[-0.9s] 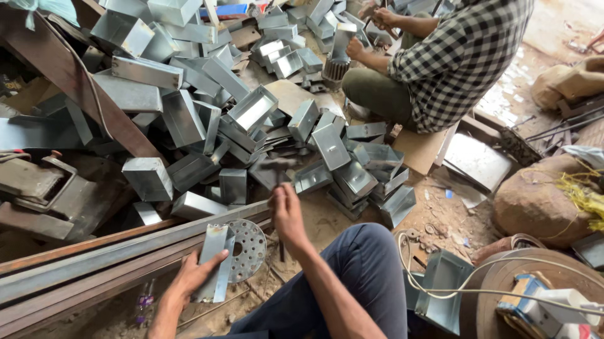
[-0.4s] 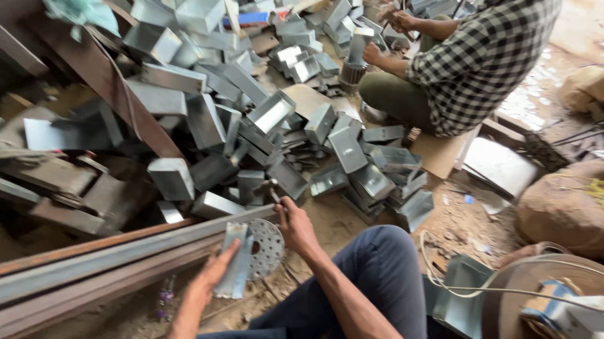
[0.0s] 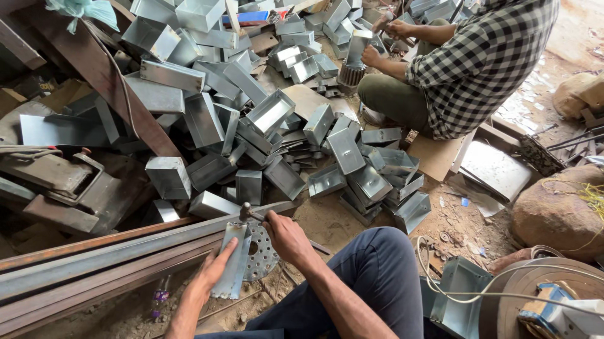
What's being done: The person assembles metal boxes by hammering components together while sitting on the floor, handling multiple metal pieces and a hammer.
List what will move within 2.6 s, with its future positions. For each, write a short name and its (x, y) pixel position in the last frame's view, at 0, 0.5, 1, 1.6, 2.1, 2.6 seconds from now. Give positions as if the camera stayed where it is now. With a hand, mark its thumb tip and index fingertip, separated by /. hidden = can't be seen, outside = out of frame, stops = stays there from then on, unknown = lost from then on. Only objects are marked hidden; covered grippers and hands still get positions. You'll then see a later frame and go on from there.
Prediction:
hammer: (276, 227) (266, 243) (265, 255) stops
right hand: (264, 222)/(270, 221) (263, 247)/(263, 226) (260, 260)/(269, 261) outside outside outside

